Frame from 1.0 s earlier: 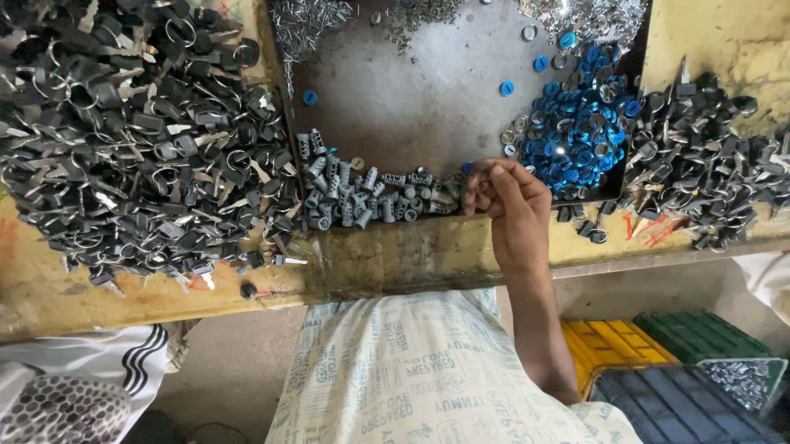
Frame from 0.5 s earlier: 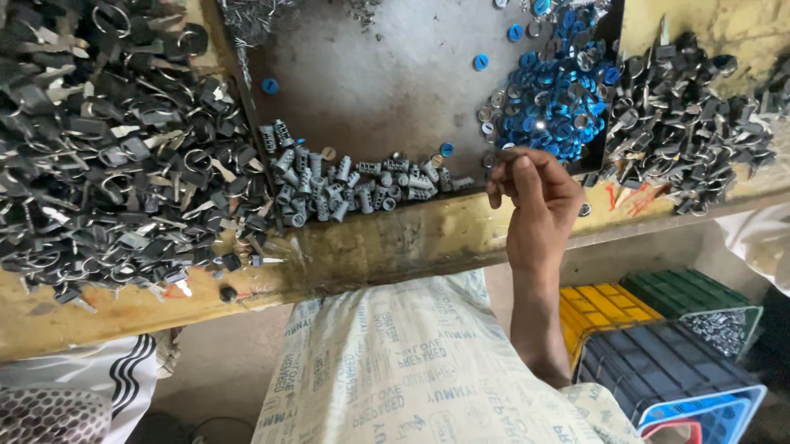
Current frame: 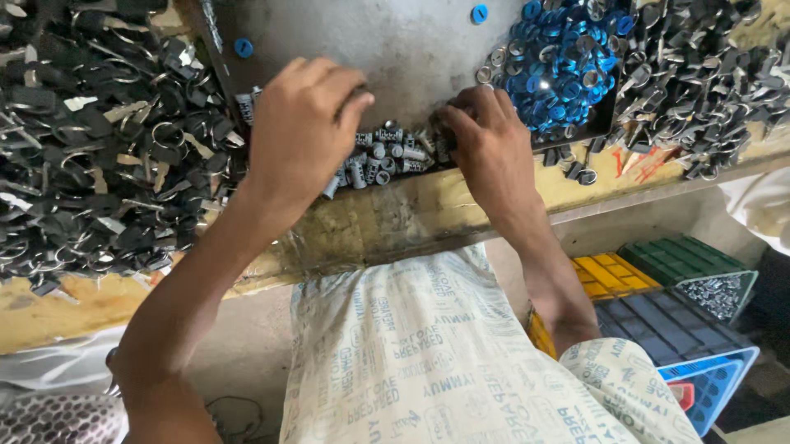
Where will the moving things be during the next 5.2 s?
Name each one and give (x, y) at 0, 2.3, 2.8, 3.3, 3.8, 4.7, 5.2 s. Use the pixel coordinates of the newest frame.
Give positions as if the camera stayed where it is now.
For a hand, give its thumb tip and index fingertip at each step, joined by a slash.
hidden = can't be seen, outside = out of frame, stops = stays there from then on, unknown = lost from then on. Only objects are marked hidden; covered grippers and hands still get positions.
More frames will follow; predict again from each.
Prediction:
blue slotted cap: (243, 48) (243, 48) (243, 48) (243, 48) (254, 47) (257, 62) (465, 128)
left hand: (386, 104)/(380, 84) (485, 144)/(483, 125) (386, 175)/(381, 168) (303, 135)/(296, 127) (244, 51)/(238, 49) (272, 70)/(253, 57) (477, 131)/(472, 111)
right hand: (464, 132)/(448, 109) (528, 4)/(520, 1) (504, 18)/(522, 22) unknown

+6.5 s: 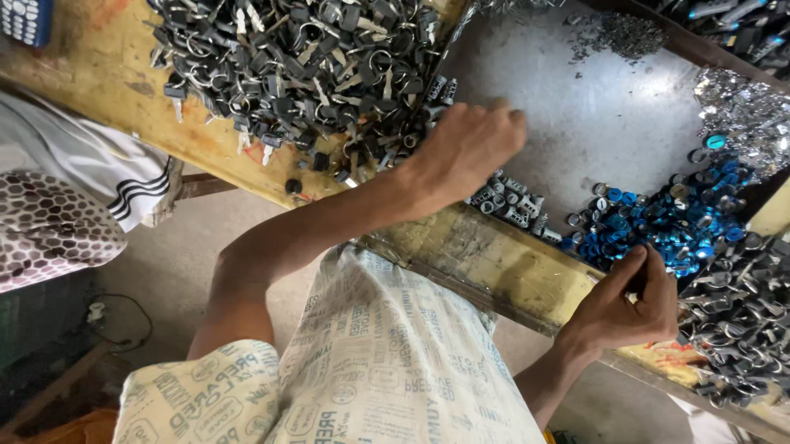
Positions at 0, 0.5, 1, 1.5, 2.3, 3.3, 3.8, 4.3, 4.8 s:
left hand: (510, 134)/(510, 135) (621, 210)/(632, 214) (658, 232)/(653, 229) (628, 237)/(612, 225) (367, 249)/(374, 227) (414, 214)/(417, 196) (397, 222)/(400, 206) (388, 304)/(402, 289) (438, 253)/(441, 253)
right hand: (644, 251)/(642, 248) (658, 259)/(659, 252) (658, 247)/(659, 238) (647, 248)/(652, 245) (618, 263)/(624, 259) (612, 256)/(623, 252) (613, 254)/(621, 250) (663, 240)/(673, 230) (679, 106)/(683, 111)

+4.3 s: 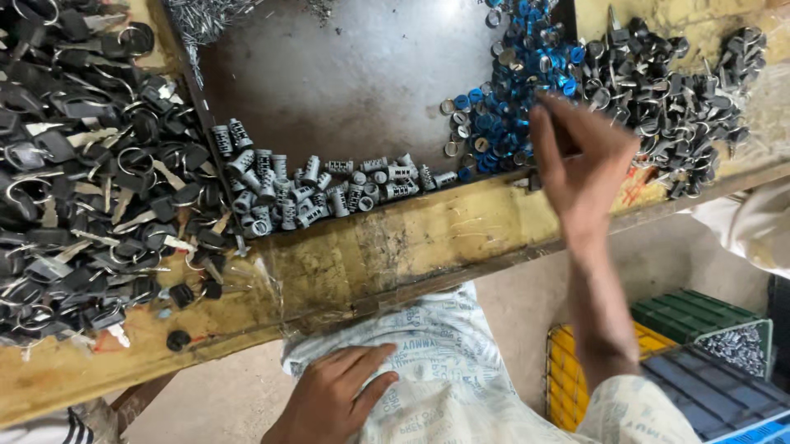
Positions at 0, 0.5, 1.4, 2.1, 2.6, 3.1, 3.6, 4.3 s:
tiny silver lock shutter: hidden hidden (406, 294) hidden hidden (420, 236) (421, 235) hidden
left hand: (382, 354)/(384, 328) (377, 274)/(381, 271) (399, 293)/(407, 298) (398, 259)/(400, 256) (395, 255)/(404, 254) (411, 233)/(408, 229) (411, 235)/(411, 231) (391, 240)/(392, 243)
right hand: (535, 106)/(535, 91) outside (418, 295)/(415, 284) (421, 45)/(423, 41) (445, 226)/(441, 226) (441, 231)/(426, 238) (439, 235)/(433, 236) (328, 48)/(330, 42)

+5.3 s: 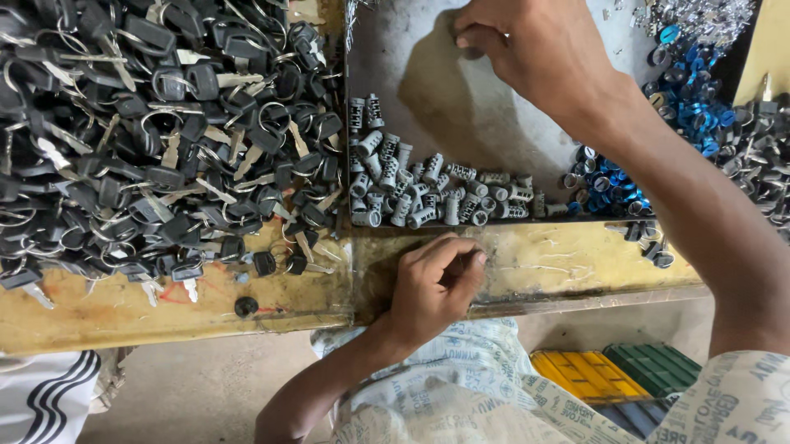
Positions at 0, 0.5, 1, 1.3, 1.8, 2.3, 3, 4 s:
tiny silver lock shutter: hidden hidden hidden hidden (481, 263) (478, 262) (483, 280) (497, 268)
left hand: (480, 256)/(477, 253) (478, 254)/(475, 251) (477, 255)/(473, 250) (474, 256)/(479, 258) (462, 267)/(475, 258) (473, 269)/(482, 264) (478, 290)/(485, 290) (481, 271)/(488, 287)
right hand: (473, 35)/(463, 34) (463, 39)/(461, 33) (488, 41)/(459, 38) (490, 155)/(485, 144) (489, 262)/(510, 263) (499, 270)/(500, 254) (497, 291)/(501, 273) (516, 282)/(518, 255)

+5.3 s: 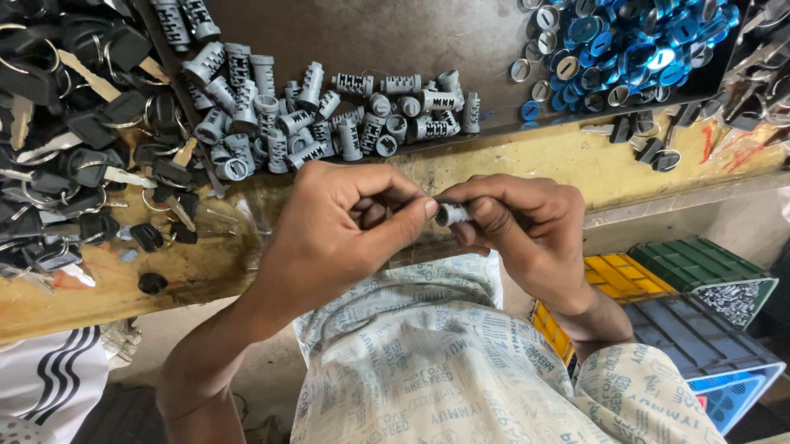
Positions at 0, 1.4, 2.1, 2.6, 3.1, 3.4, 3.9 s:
grey lock cylinder: (453, 213) (431, 203) (410, 219) (405, 288) hidden hidden hidden
blue slotted cap: hidden (479, 17) (419, 214) (417, 222) (416, 228) (418, 221) (443, 211)
pair of black-headed keys on a ring: (628, 127) (628, 127) (628, 127) (628, 127) (628, 127) (551, 139) (492, 211)
left hand: (426, 213)/(427, 215) (425, 201)/(429, 192) (394, 207)/(392, 195) (414, 282)/(417, 257) (432, 230)/(429, 218) (437, 224)/(430, 211) (459, 224)/(455, 204)
right hand: (474, 204)/(453, 197) (505, 58)/(493, 17) (436, 217)/(450, 195) (404, 295)/(430, 264) (641, 175)/(664, 152) (530, 161)/(562, 149) (517, 208)/(494, 203)

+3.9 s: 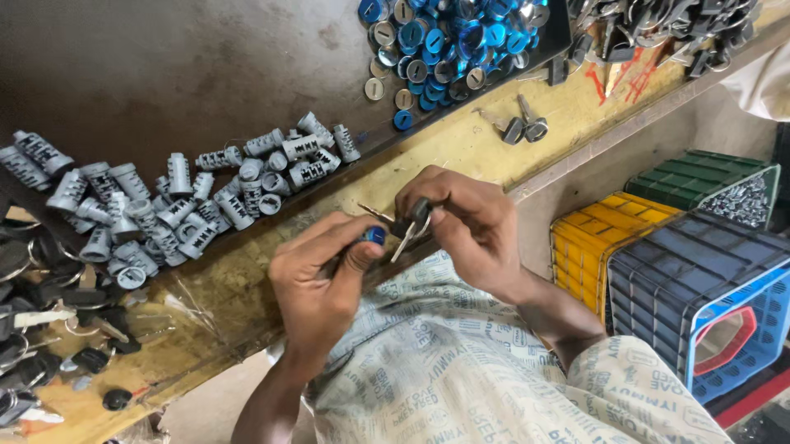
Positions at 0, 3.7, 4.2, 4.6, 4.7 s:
blue slotted cap: (375, 234) (364, 209) stops
pair of black-headed keys on a ring: (411, 222) (385, 192) stops
tiny silver lock shutter: hidden hidden (366, 240) (369, 232) (361, 225)
left hand: (388, 243)/(384, 223) (344, 241)/(346, 238) (340, 249)/(352, 246) (347, 236)/(354, 233) (343, 234)/(342, 226)

